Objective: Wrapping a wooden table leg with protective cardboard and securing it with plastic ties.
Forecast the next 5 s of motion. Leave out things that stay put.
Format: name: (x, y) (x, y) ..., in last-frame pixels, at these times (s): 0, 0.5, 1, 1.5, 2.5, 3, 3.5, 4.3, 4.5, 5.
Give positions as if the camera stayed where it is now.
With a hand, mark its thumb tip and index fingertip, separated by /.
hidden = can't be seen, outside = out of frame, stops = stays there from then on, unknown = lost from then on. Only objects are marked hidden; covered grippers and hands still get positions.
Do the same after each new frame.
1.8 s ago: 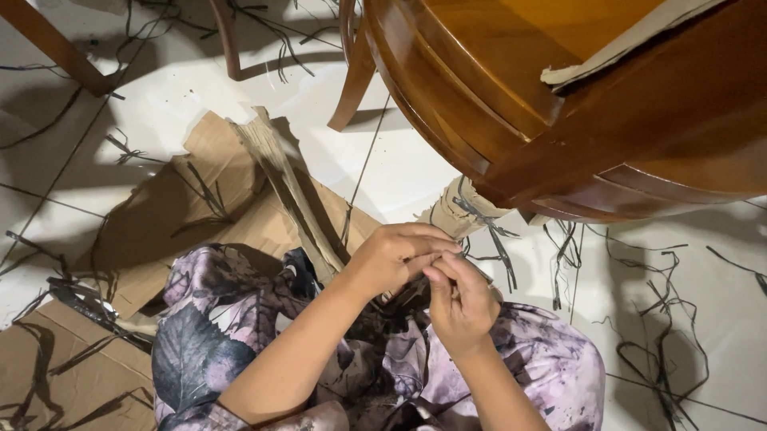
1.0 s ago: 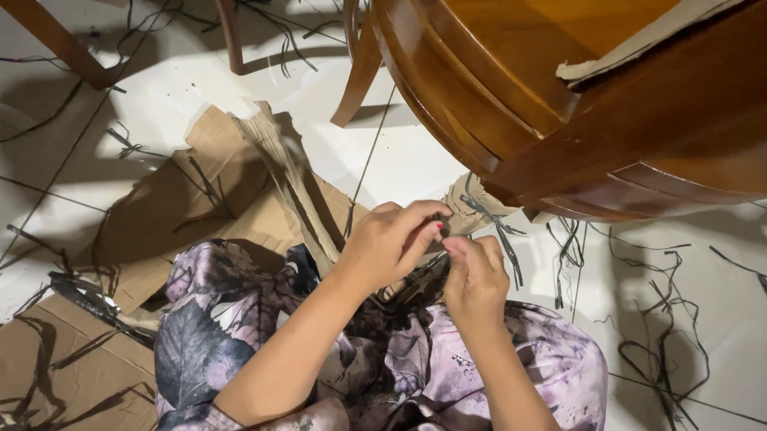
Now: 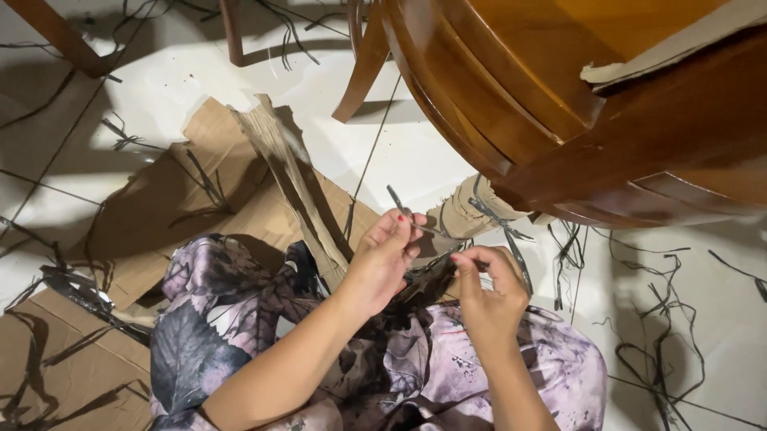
black plastic tie: (434, 231) (423, 221) (430, 222) (435, 234) (431, 218) (424, 217) (427, 215) (424, 221) (423, 229) (435, 216)
left hand: (404, 212)/(415, 219) (405, 182)/(411, 194) (428, 224)/(430, 215) (432, 224)/(432, 219) (431, 218)/(428, 229) (420, 238)/(417, 211) (424, 233)/(414, 196) (425, 241)/(409, 201) (422, 222)/(411, 199) (385, 216)/(395, 199)
right hand: (455, 252)/(458, 259) (448, 250)/(452, 262) (453, 255)/(460, 265) (436, 267)/(437, 265) (441, 233)/(438, 239) (444, 232)/(433, 233) (442, 231)/(438, 230) (434, 242)/(426, 240) (438, 253)/(430, 258) (455, 311)/(451, 284)

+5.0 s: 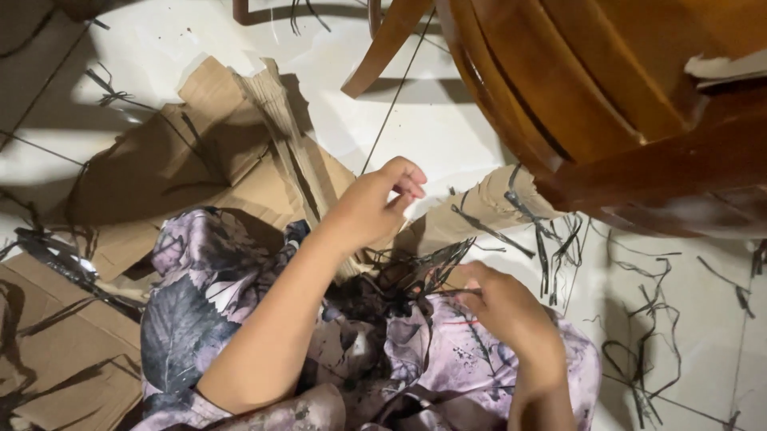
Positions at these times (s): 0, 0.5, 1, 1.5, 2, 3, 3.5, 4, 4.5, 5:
black plastic tie: (360, 201) (360, 201) (360, 201) (360, 201) (342, 215) (474, 328) outside (604, 392) (546, 307) (529, 248)
left hand: (405, 200)/(418, 183) (362, 221)/(386, 218) (382, 285)/(396, 293) (399, 344)/(405, 312) (396, 346)/(398, 320) (410, 325)/(410, 320) (422, 269)/(402, 273) (409, 293)/(397, 284) (401, 252)/(392, 223) (417, 227)/(405, 207)
right hand: (464, 302)/(461, 273) (472, 277)/(461, 279) (461, 266)/(452, 268) (375, 277)/(361, 261) (367, 249)/(367, 238) (458, 294)/(456, 274) (459, 350)/(445, 336) (512, 324)/(497, 283) (513, 276)/(513, 283) (518, 244)/(505, 245)

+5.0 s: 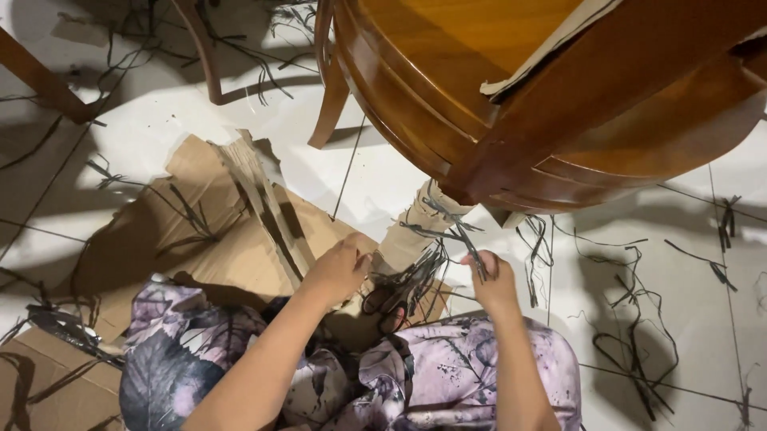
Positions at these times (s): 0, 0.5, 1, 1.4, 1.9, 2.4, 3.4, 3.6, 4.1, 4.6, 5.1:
black plastic tie: (449, 263) (408, 251) (397, 227) (391, 231) (407, 250) (398, 257) (394, 253) (387, 263) (387, 242) (389, 248) (390, 256)
left hand: (368, 259)/(360, 243) (382, 221)/(384, 234) (377, 210)/(391, 206) (383, 223)/(384, 217) (407, 257)/(415, 251) (399, 263)/(412, 267) (398, 267)/(403, 267) (383, 263)/(389, 264) (367, 209)/(379, 214) (382, 234)/(381, 251) (391, 253)/(394, 254)
right hand: (474, 264)/(463, 266) (432, 254)/(427, 256) (431, 256)/(428, 254) (446, 244)/(446, 248) (409, 267)/(407, 266) (406, 265)/(404, 262) (403, 275)/(396, 271) (394, 281)/(394, 268) (416, 279)/(415, 272) (403, 290)/(401, 284) (400, 292)/(399, 286)

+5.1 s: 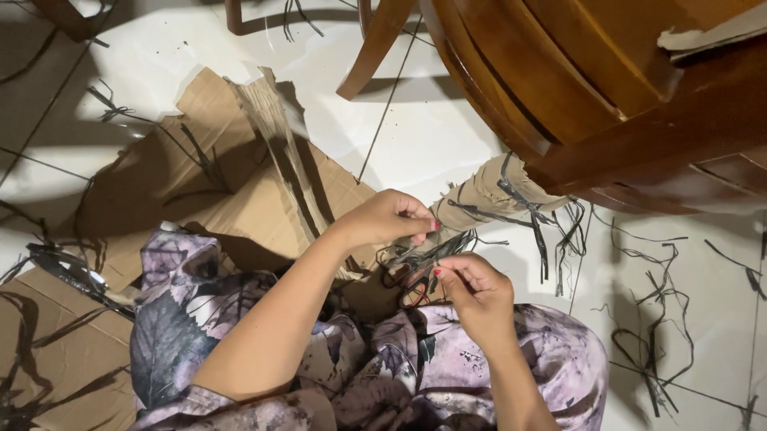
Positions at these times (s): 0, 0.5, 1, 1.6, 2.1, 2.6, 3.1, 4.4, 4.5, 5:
black plastic tie: (436, 232) (439, 223) (435, 230) (434, 225) (433, 222) (433, 220) (433, 218) (434, 215) stops
left hand: (431, 227)/(431, 228) (427, 215)/(431, 215) (427, 217)/(431, 216) (429, 220)/(431, 215) (427, 220)/(431, 216) (429, 219)/(430, 217) (424, 225)/(427, 220) (424, 223)/(428, 224) (423, 220)/(427, 222) (414, 204)/(414, 193)
right hand: (438, 271)/(438, 264) (451, 265)/(450, 262) (409, 264)/(410, 259) (453, 233)/(449, 230) (431, 242)/(433, 224) (436, 238)/(432, 225) (430, 229)/(434, 224) (436, 227)/(446, 233) (436, 227)/(446, 234) (469, 251)/(475, 242)

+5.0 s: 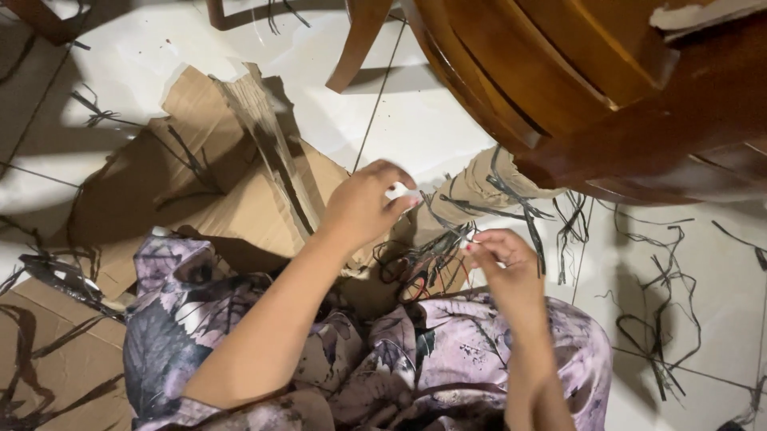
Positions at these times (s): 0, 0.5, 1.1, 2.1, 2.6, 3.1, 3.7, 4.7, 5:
black plastic tie: hidden (434, 247) (448, 253) (439, 252) (438, 237) (487, 229) (428, 235) (436, 245) (430, 249)
left hand: (408, 202)/(409, 190) (388, 261)/(392, 254) (421, 268)/(421, 258) (398, 227)/(396, 246) (352, 205)/(349, 219) (356, 212)/(346, 173) (412, 203)/(411, 203) (432, 246)/(435, 248) (423, 244)/(428, 248)
right hand: (468, 248)/(474, 239) (464, 252)/(458, 234) (476, 252)/(471, 273) (469, 277)/(467, 251) (521, 267)/(518, 274) (514, 223)/(511, 227) (470, 216)/(468, 221) (444, 249)/(448, 250) (426, 263)/(429, 261)

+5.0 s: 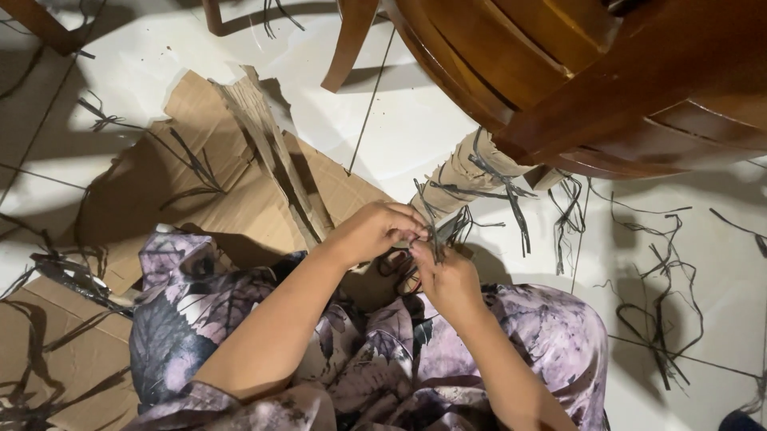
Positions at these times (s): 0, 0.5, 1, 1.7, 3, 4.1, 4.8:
black plastic tie: (418, 241) (415, 237) (412, 225) (407, 230) (414, 228) (409, 228) (406, 222)
left hand: (411, 236)/(416, 240) (406, 235)/(413, 241) (407, 219)/(410, 215) (403, 218)/(395, 242) (411, 208)/(402, 214) (410, 223)/(406, 211) (406, 225)/(404, 214)
right hand: (415, 255)/(419, 254) (426, 237)/(418, 224) (415, 236)/(415, 227) (417, 245)/(409, 236) (416, 251)/(411, 235) (415, 234)/(414, 229) (411, 220)/(404, 222)

